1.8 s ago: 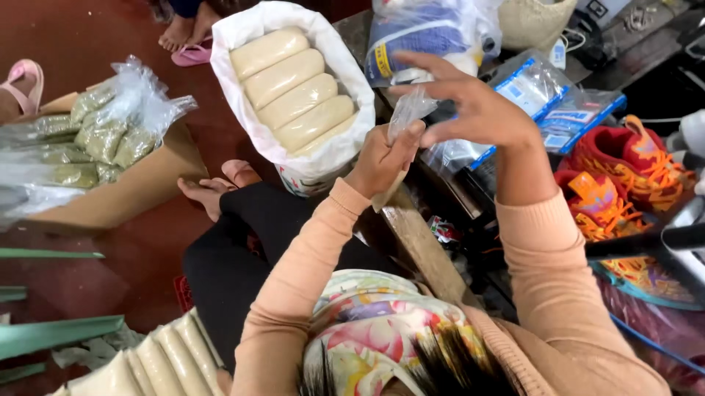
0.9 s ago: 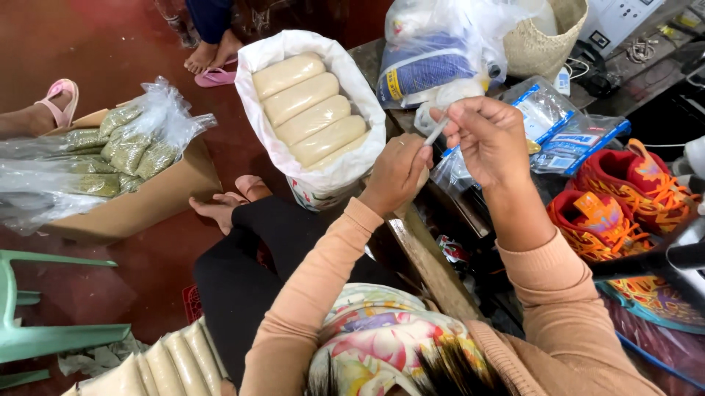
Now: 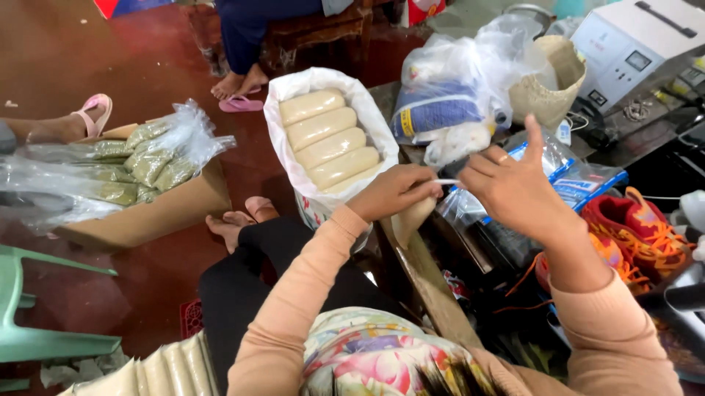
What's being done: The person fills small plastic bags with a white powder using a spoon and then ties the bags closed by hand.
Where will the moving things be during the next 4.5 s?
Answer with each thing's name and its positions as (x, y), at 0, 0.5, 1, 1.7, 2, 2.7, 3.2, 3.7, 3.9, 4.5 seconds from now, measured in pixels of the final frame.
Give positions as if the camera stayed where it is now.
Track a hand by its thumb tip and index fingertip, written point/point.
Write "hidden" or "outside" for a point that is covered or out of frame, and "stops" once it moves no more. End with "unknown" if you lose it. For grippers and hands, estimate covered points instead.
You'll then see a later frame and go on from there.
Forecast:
small plastic bag of cream-colored powder: (412, 217) (422, 229) (421, 210) (401, 237) (403, 241) (410, 239) (414, 229) (417, 231) (419, 233) (423, 234)
left hand: (442, 186)/(436, 194) (444, 191)/(446, 191) (427, 188)/(428, 195) (422, 205)/(419, 206) (418, 205)/(416, 205) (435, 215)/(431, 210) (433, 201)/(432, 191) (429, 199)/(430, 194) (435, 206)/(435, 199) (440, 215)/(436, 207)
right hand: (461, 176)/(474, 180) (435, 222)/(434, 234) (389, 223)/(383, 237) (424, 195)/(403, 195) (416, 202)/(418, 207) (436, 183)/(429, 182) (444, 194)/(443, 192) (435, 206)/(436, 205) (436, 213)/(444, 205) (445, 213)/(474, 204)

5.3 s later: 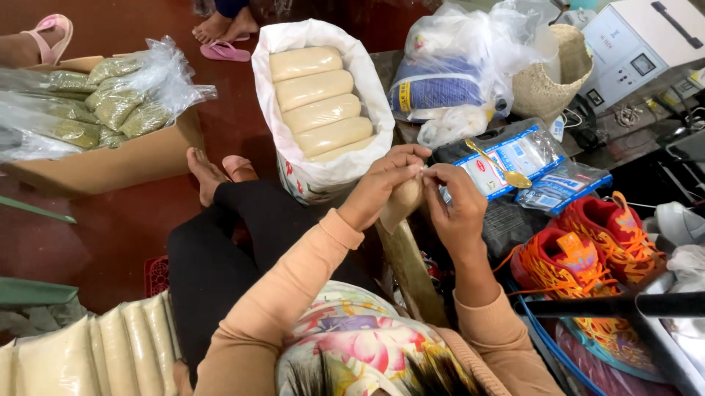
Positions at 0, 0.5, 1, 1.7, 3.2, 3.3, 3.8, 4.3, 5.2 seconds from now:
small plastic bag of cream-colored powder: (402, 201) (404, 201) (398, 202) (410, 206) (409, 201) (407, 199) (417, 204) (411, 203) (408, 204)
left hand: (419, 166)/(423, 175) (420, 170)/(417, 178) (420, 160)/(414, 163) (445, 180)/(443, 180) (418, 178)/(417, 169) (429, 192)/(426, 168) (432, 188)/(426, 192) (429, 184)/(421, 171) (421, 183)/(422, 178)
right hand: (427, 175)/(425, 171) (427, 179)/(423, 172) (423, 167)/(432, 172) (453, 173)/(453, 176) (426, 174)/(426, 170) (423, 176)/(424, 172) (427, 178)/(423, 181) (432, 175)/(431, 169) (430, 174)/(425, 171)

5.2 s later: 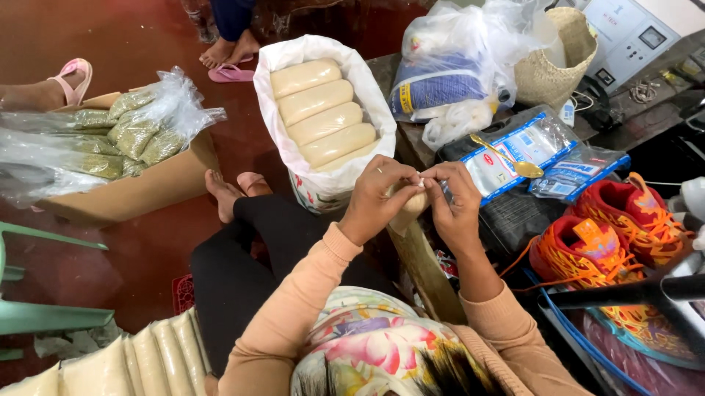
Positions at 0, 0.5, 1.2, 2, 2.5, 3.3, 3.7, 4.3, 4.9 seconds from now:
small plastic bag of cream-colored powder: (409, 207) (411, 205) (416, 196) (420, 181) (419, 201) (415, 204) (422, 202) (421, 212) (416, 209)
left hand: (420, 185)/(420, 180) (417, 177)/(422, 175) (422, 173)/(425, 172) (424, 183)/(418, 157) (422, 183)/(427, 173) (431, 186)/(429, 177) (436, 182)/(438, 179) (436, 191)/(442, 187) (439, 198)/(438, 186)
right hand: (428, 175)/(422, 172) (429, 173)/(424, 169) (438, 172)/(437, 173) (439, 171)/(436, 170) (388, 224)/(414, 184) (383, 215)/(417, 179) (398, 225)/(412, 192) (438, 190)/(439, 180) (440, 192)/(441, 187)

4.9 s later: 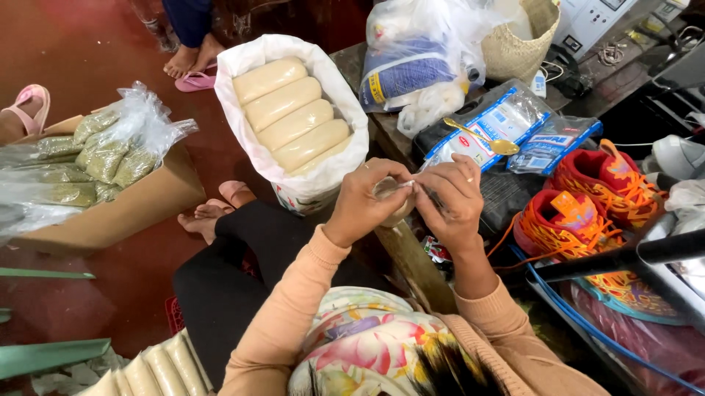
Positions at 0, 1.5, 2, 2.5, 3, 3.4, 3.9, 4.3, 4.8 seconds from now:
left hand: (413, 189)/(411, 177) (395, 148)/(400, 150) (407, 195)/(383, 161) (412, 199)/(382, 147) (352, 156)/(350, 152) (361, 166)/(353, 143) (348, 223)/(345, 213) (352, 227)/(351, 222) (361, 225)/(357, 219)
right hand: (413, 182)/(413, 177) (386, 226)/(392, 198) (389, 222)/(388, 193) (389, 228)/(397, 206) (407, 216)/(411, 209) (405, 218)/(410, 211) (422, 218)/(469, 105) (344, 172)/(343, 129) (399, 201)/(409, 175)

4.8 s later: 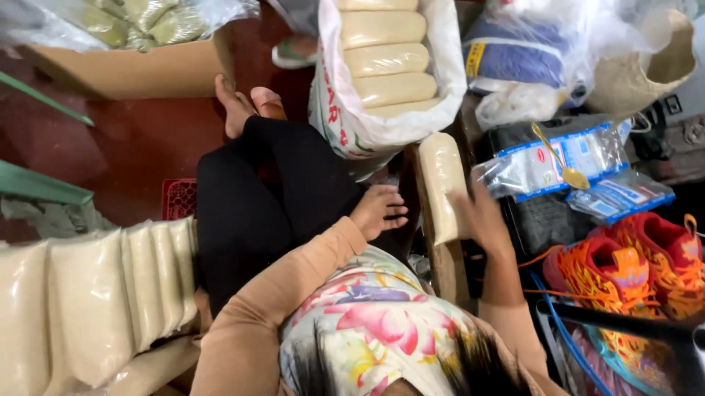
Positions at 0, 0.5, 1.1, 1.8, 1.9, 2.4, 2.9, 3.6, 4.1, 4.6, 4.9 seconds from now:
small plastic bag of cream-colored powder: (444, 188) (440, 186) (401, 191) (227, 209) (180, 227) outside outside stops
small plastic bag of cream-colored powder: outside outside outside outside outside outside outside outside outside hidden (292, 197)
left hand: (399, 198)/(395, 189) (433, 206)/(424, 196) (417, 197)/(410, 193) (179, 180)/(142, 149) (102, 226)/(59, 202) outside outside outside outside unknown
right hand: (454, 192)/(471, 170) (443, 206)/(463, 211) (443, 211)/(429, 213) (280, 198)/(256, 173) (254, 195)/(225, 180) (5, 248)/outside (42, 228)/(5, 207) (242, 204)/(227, 195) (314, 182)/(299, 176) (351, 196)/(337, 181) (432, 213)/(420, 185)

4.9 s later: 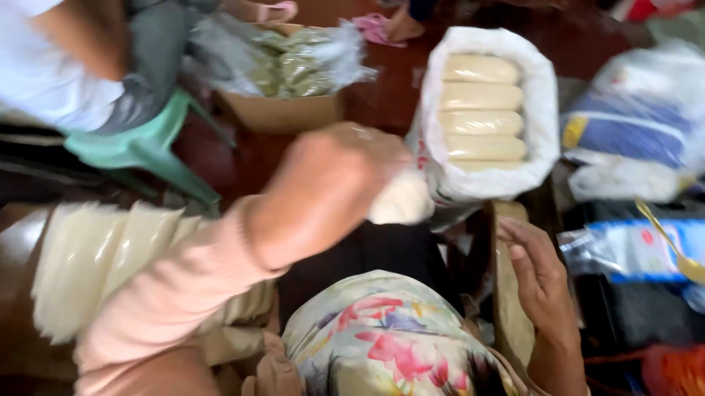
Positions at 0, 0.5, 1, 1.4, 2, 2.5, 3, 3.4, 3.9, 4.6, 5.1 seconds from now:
small plastic bag of cream-colored powder: (400, 199) (524, 270) (531, 265) (533, 271) (507, 252) (500, 252) (498, 254) (516, 256) (507, 264) (597, 233) (568, 226)
left hand: (385, 155)/(403, 170) (612, 242)/(626, 232) (604, 281)/(650, 220) (604, 250)/(608, 250) (493, 187)/(502, 202) (501, 182)/(479, 189) (495, 185)/(478, 192) (539, 187)/(528, 194) (540, 186)/(534, 192) (662, 257)/(623, 242) (582, 259)/(600, 199)
right hand: (515, 250)/(506, 224) (551, 255)/(566, 254) (606, 242)/(618, 219) (608, 211)/(625, 222) outside (549, 250)/(572, 208) (536, 249)/(551, 210) (547, 266)/(570, 225) (495, 232)/(523, 195) (584, 234)/(593, 230) (611, 210)/(624, 208)

